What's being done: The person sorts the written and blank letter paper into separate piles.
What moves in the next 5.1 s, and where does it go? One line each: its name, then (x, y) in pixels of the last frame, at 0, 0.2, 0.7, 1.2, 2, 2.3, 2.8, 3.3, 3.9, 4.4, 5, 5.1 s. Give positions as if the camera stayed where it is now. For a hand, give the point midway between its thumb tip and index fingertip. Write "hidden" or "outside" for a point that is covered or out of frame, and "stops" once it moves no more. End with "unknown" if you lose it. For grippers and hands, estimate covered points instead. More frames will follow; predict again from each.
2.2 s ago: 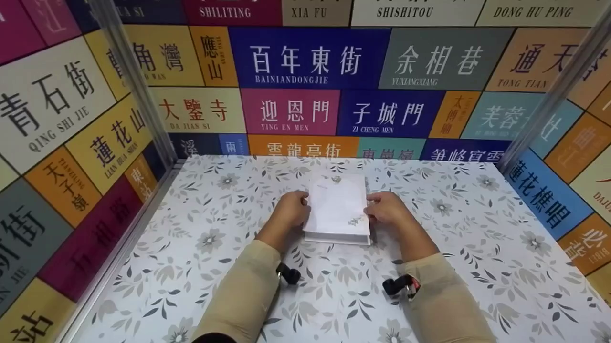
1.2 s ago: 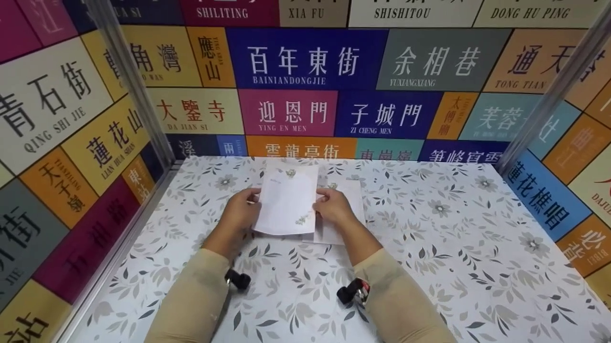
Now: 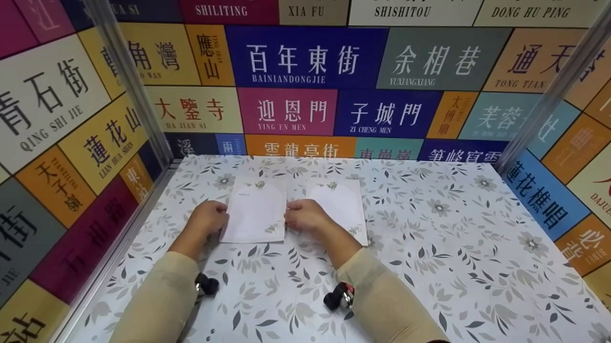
left hand: (232, 207) (233, 208) (256, 195) (293, 192) (321, 193) (330, 204) (329, 219) (329, 219) (327, 216) (327, 216) (314, 201) (312, 202)
right hand: (292, 206) (292, 206) (313, 199) (347, 195) (362, 198) (356, 207) (357, 220) (357, 219) (359, 218) (361, 217) (367, 203) (368, 203)

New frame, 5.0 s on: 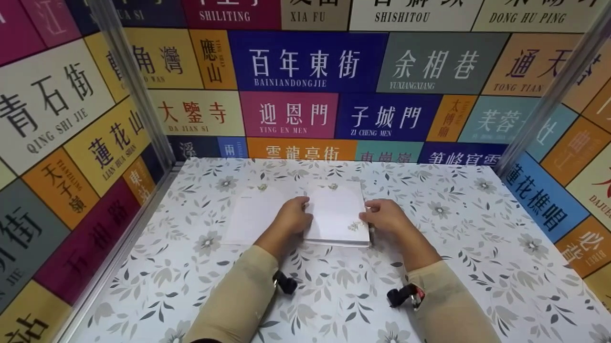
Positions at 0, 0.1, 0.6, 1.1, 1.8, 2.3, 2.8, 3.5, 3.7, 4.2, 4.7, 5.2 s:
blank floral letter sheet: (336, 211) (336, 211) (336, 211) (337, 211) (353, 204) (391, 208) (418, 215) (428, 221) stops
left hand: (315, 203) (313, 204) (313, 207) (314, 207) (329, 200) (365, 203) (391, 207) (397, 216) (397, 216) (382, 203) (346, 194) (317, 190)
right hand: (368, 205) (369, 206) (370, 208) (370, 208) (387, 203) (423, 207) (447, 213) (459, 219) (461, 217) (438, 201) (400, 196) (372, 195)

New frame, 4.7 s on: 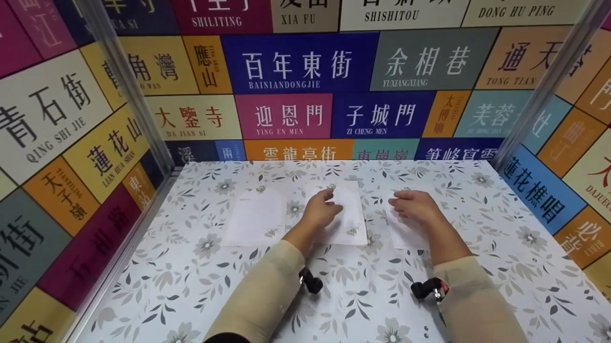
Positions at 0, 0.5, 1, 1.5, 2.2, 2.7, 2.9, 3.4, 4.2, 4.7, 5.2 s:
written floral letter sheet: (343, 213) (343, 213) (343, 213) (343, 213) (324, 213) (327, 213) (327, 212) (327, 211) (329, 206) (309, 204) (279, 207)
left hand: (343, 193) (315, 190) (324, 196) (331, 215) (330, 218) (330, 217) (330, 218) (330, 217) (310, 198) (291, 195) (259, 198)
right hand: (397, 193) (369, 193) (358, 195) (355, 217) (356, 220) (357, 218) (357, 219) (359, 216) (366, 201) (346, 199) (315, 202)

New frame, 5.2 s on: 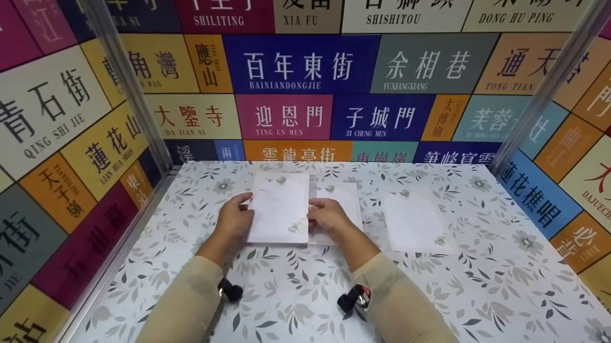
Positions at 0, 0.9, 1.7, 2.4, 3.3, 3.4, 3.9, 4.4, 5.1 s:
written floral letter sheet: (280, 207) (259, 215) (253, 216) stops
written floral letter sheet: (341, 205) (341, 205) (341, 205) (341, 205) (341, 205) (341, 205) (341, 205) (341, 205) (320, 215)
left hand: (258, 198) (237, 207) (261, 199) (307, 198) (330, 207) (332, 212) (331, 222) stops
right hand: (314, 203) (292, 206) (309, 203) (345, 197) (355, 205) (354, 210) (355, 225) stops

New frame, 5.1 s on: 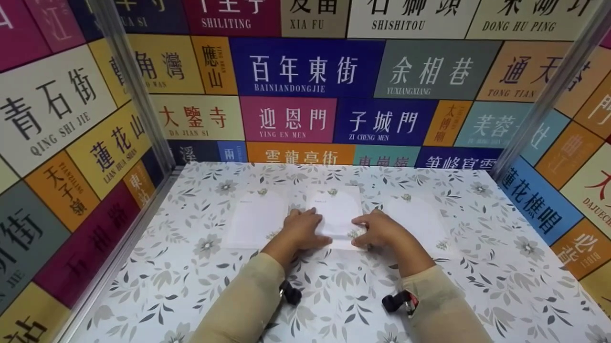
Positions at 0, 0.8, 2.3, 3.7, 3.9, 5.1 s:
written floral letter sheet: (336, 213) (336, 214) (333, 210) (266, 210) (261, 211) (258, 218)
left hand: (332, 224) (333, 220) (309, 206) (244, 209) (239, 210) (269, 200)
right hand: (358, 228) (361, 216) (365, 207) (298, 208) (295, 210) (322, 206)

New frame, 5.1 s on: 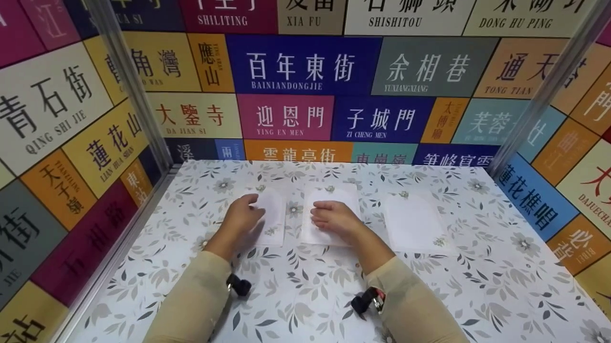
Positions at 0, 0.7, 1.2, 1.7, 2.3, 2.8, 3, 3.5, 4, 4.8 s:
floral letter sheet: (336, 202) (336, 202) (336, 202) (336, 202) (336, 202) (334, 215) stops
left hand: (267, 198) (304, 195) (320, 196) (328, 212) (327, 223) (327, 223) (327, 222) (325, 220) (325, 220) (322, 209)
right hand: (320, 204) (355, 196) (364, 197) (357, 209) (356, 224) (356, 223) (356, 222) (356, 222) (356, 222) (361, 207)

